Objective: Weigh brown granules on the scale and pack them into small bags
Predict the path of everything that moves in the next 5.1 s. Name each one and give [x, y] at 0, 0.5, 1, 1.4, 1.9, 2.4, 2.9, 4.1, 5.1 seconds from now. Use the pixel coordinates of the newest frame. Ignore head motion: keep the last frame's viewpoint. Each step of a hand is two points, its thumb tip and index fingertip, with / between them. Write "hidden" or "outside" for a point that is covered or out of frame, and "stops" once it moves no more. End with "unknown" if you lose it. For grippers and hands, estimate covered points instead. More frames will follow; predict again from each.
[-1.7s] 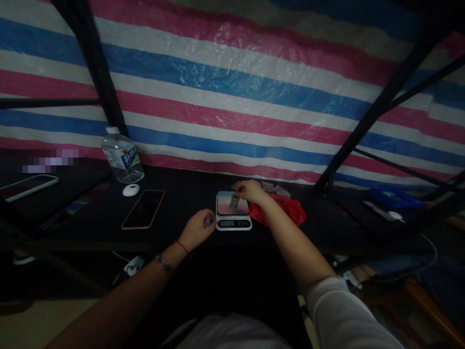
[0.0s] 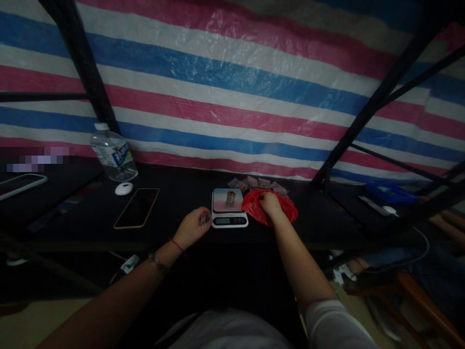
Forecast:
right hand: [262, 201]/[258, 199] [264, 202]/[263, 200] [261, 195]/[257, 192] [234, 189]/[230, 186] [230, 192]/[228, 189] [267, 200]/[267, 202] [266, 209]/[263, 205] [231, 191]/[229, 190] unknown

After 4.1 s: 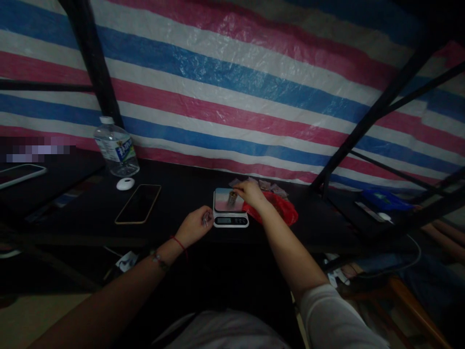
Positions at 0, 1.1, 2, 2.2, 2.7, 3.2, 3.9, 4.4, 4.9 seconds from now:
small clear zip bag: [206, 218] [206, 217] [206, 218] [206, 218] [215, 222] [221, 230] [217, 230] [206, 212] [210, 215]
left hand: [213, 220]/[213, 217] [212, 220]/[213, 217] [213, 220]/[213, 217] [213, 219]/[213, 216] [222, 229]/[220, 216] [216, 234]/[226, 219] [223, 241]/[225, 218] [214, 220]/[209, 204] [218, 222]/[212, 206]

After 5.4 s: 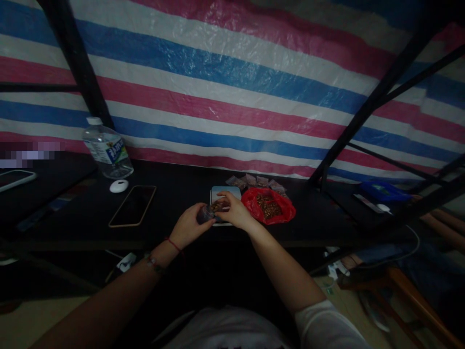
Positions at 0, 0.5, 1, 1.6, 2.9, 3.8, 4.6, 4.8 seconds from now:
small clear plastic cup: [219, 206] [216, 208] [216, 205] [229, 198] stops
small clear zip bag: [205, 214] [205, 213] [201, 211] [186, 210] [194, 215] [187, 211] stops
left hand: [214, 219]/[208, 207] [215, 220]/[209, 208] [211, 217]/[206, 206] [181, 194]/[194, 194] [195, 203]/[205, 203] [185, 199]/[195, 198] stops
right hand: [216, 215]/[216, 196] [215, 215]/[209, 205] [219, 212]/[209, 196] [227, 199]/[227, 186] [248, 193]/[242, 193] [261, 208]/[260, 200] [255, 205]/[251, 196] [259, 202]/[253, 197]

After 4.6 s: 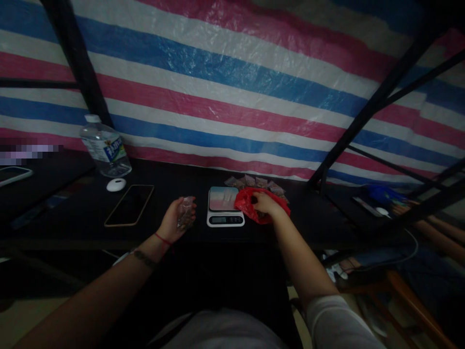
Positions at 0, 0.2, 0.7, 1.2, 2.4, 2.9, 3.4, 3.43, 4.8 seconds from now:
right hand: [253, 206]/[249, 198] [257, 204]/[252, 198] [262, 201]/[258, 199] [244, 189]/[239, 187] [226, 190]/[223, 189] [225, 192]/[221, 189] [236, 188]/[231, 187] [236, 189]/[231, 188] [219, 190]/[219, 189]

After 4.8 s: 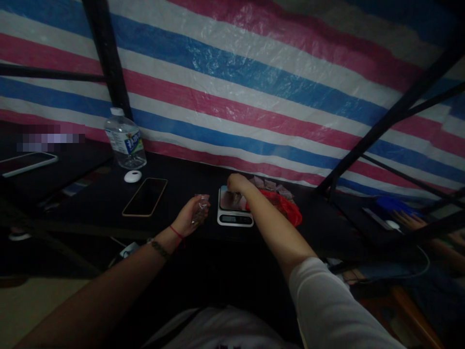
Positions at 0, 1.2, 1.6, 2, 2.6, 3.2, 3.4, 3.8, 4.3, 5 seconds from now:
right hand: [230, 189]/[229, 188] [240, 189]/[241, 190] [238, 192]/[238, 186] [238, 196]/[239, 189] [273, 212]/[269, 206] [269, 217]/[265, 210] [272, 215]/[267, 208] [276, 211]/[271, 204] [273, 211]/[269, 204] [271, 209]/[265, 205]

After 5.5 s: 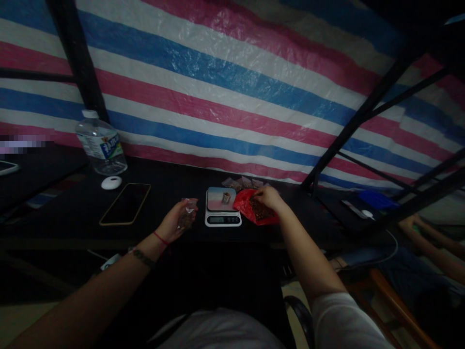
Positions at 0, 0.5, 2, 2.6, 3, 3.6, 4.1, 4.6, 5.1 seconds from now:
right hand: [257, 198]/[254, 196] [229, 190]/[225, 188] [230, 185]/[223, 185] [229, 183]/[227, 184] [222, 187]/[223, 190] [211, 197]/[214, 196] [217, 199]/[212, 199] [218, 195]/[211, 196] [215, 195]/[210, 196]

